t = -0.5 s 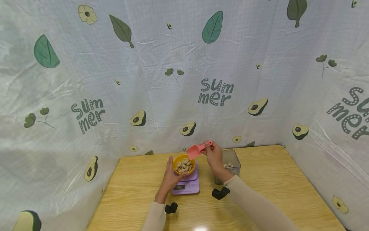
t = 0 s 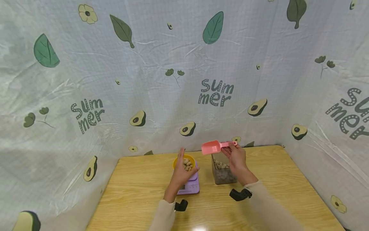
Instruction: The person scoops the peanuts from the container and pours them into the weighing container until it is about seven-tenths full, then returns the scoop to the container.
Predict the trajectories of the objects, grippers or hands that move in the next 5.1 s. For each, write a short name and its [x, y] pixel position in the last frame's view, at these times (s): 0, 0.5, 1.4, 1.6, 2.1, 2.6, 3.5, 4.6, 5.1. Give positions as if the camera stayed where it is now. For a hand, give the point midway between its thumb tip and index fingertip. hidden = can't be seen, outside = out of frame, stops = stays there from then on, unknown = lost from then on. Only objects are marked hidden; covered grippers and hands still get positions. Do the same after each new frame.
pink plastic scoop: [215, 147] [231, 149] [226, 159] [224, 160] [227, 160] [225, 158] [230, 156] [223, 150] [211, 150]
scoopful of peanuts: hidden hidden hidden hidden hidden [220, 164] [222, 158] [216, 152] [203, 152]
left hand: [188, 157] [209, 157] [216, 161] [216, 161] [216, 161] [216, 161] [216, 161] [205, 156] [189, 157]
right hand: [226, 141] [236, 142] [224, 151] [223, 152] [228, 152] [229, 150] [241, 151] [234, 144] [222, 143]

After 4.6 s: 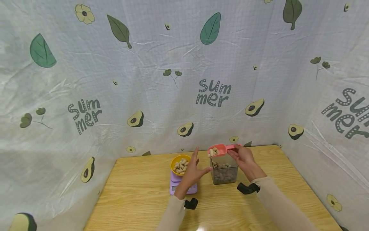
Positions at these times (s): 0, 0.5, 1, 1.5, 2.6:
pink plastic scoop: [220, 150] [209, 150] [199, 151] [192, 155] [205, 146]
scoopful of peanuts: [213, 152] [201, 152] [191, 154] [185, 161] hidden
left hand: [202, 157] [187, 157] [174, 161] stops
right hand: [231, 144] [220, 143] [208, 145] [199, 148] [213, 139]

